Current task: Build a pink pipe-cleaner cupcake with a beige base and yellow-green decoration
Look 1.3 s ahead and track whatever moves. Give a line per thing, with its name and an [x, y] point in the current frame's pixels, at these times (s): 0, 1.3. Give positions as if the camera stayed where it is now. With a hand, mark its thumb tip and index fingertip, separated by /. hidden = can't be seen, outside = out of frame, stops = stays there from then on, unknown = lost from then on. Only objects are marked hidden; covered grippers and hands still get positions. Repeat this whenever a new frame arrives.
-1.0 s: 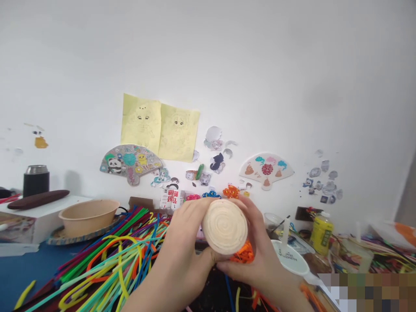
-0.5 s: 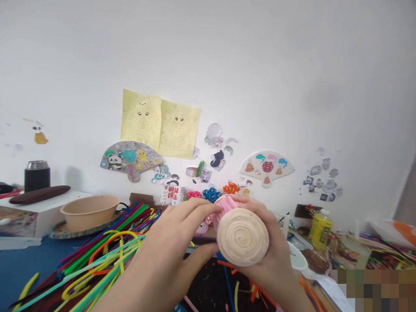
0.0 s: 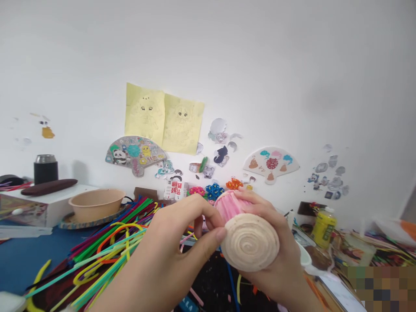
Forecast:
right hand: [229, 248]/[245, 212] [223, 239]/[247, 201]

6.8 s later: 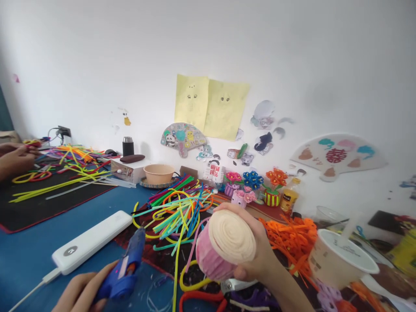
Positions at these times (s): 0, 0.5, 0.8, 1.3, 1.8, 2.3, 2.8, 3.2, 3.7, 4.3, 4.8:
pink pipe-cleaner cupcake with beige spiral base: [226, 244] [261, 225] [293, 218] [324, 207] [309, 204] [305, 197] [309, 199] [307, 200] [306, 195] [298, 195] [296, 194]
right hand: [234, 295]/[219, 213] [261, 292]/[254, 197] [273, 223]/[285, 187] [314, 243]/[321, 175] [263, 227]/[298, 177] [293, 228]/[306, 168] [293, 216]/[310, 174] [276, 210]/[304, 174] [268, 198]/[311, 171] [260, 198]/[306, 169] [265, 200]/[301, 173]

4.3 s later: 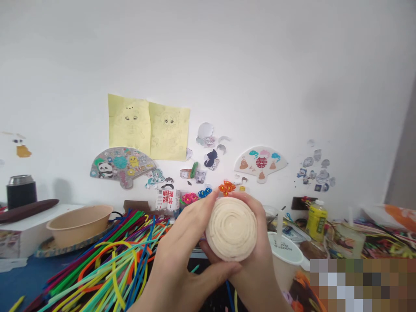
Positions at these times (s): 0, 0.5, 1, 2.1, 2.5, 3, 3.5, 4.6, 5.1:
pink pipe-cleaner cupcake with beige spiral base: [231, 229] [229, 229] [230, 229] [197, 212] [200, 213] [201, 213] [206, 215] [227, 227] [231, 233]
left hand: [231, 256]/[218, 194] [235, 251]/[219, 193] [231, 255]/[220, 197] [212, 221]/[192, 190] [215, 223]/[195, 190] [217, 224]/[197, 188] [221, 232]/[198, 191] [218, 241]/[219, 201] [218, 244]/[216, 204]
right hand: [200, 242]/[235, 195] [207, 241]/[231, 200] [213, 234]/[231, 201] unknown

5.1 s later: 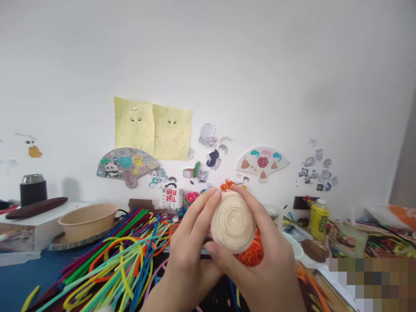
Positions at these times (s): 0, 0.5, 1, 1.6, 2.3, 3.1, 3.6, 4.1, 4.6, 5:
left hand: [220, 235]/[218, 196] [227, 239]/[226, 198] [235, 247]/[221, 212] [228, 244]/[215, 207] [228, 261]/[217, 205] [233, 240]/[222, 196] [236, 239]/[223, 200] [237, 241]/[225, 200] [239, 244]/[229, 200] [231, 234]/[225, 200]
right hand: [214, 234]/[234, 189] [222, 231]/[230, 199] [223, 233]/[230, 201] [218, 237]/[222, 199] [215, 260]/[221, 201] [219, 226]/[240, 199] [228, 223]/[235, 203] [226, 226]/[238, 205] [223, 232]/[238, 205] [216, 228]/[240, 197]

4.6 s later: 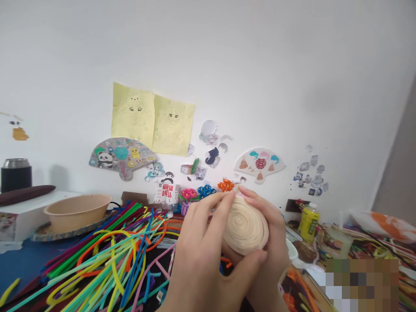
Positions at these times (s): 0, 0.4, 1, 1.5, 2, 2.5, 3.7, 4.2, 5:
left hand: [244, 242]/[238, 195] [238, 231]/[233, 195] [219, 214]/[229, 194] [242, 244]/[228, 191] [235, 240]/[237, 192] [236, 234]/[228, 195] [243, 241]/[230, 195] stops
right hand: [229, 228]/[246, 202] [221, 224]/[247, 194] [213, 230]/[239, 195] [218, 222]/[242, 191] [218, 227]/[238, 200] [236, 218]/[239, 199] [225, 230]/[239, 201] [236, 218]/[235, 199] [241, 216]/[236, 200]

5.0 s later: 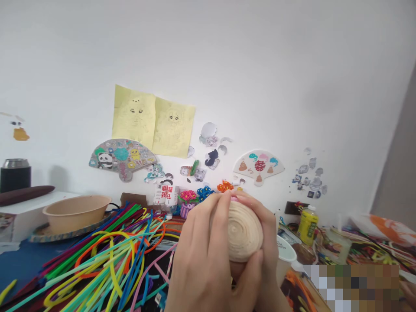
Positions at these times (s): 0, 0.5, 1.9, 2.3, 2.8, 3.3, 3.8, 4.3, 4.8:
pink pipe-cleaner cupcake with beige spiral base: [242, 231] [243, 231] [233, 226] [234, 219] [250, 225] [248, 246] [230, 212] [222, 214] [227, 213]
left hand: [241, 242]/[231, 196] [248, 244]/[230, 195] [239, 243]/[215, 198] [233, 211]/[228, 204] [251, 263]/[229, 203] [252, 270]/[250, 211] [205, 225]/[218, 199] [218, 213]/[214, 201] [217, 216]/[218, 200]
right hand: [239, 217]/[235, 201] [240, 216]/[237, 202] [229, 227]/[232, 195] [226, 232]/[237, 195] [244, 256]/[241, 195] [253, 251]/[233, 195] [248, 206]/[231, 193] [232, 208]/[224, 190] [234, 207]/[223, 196]

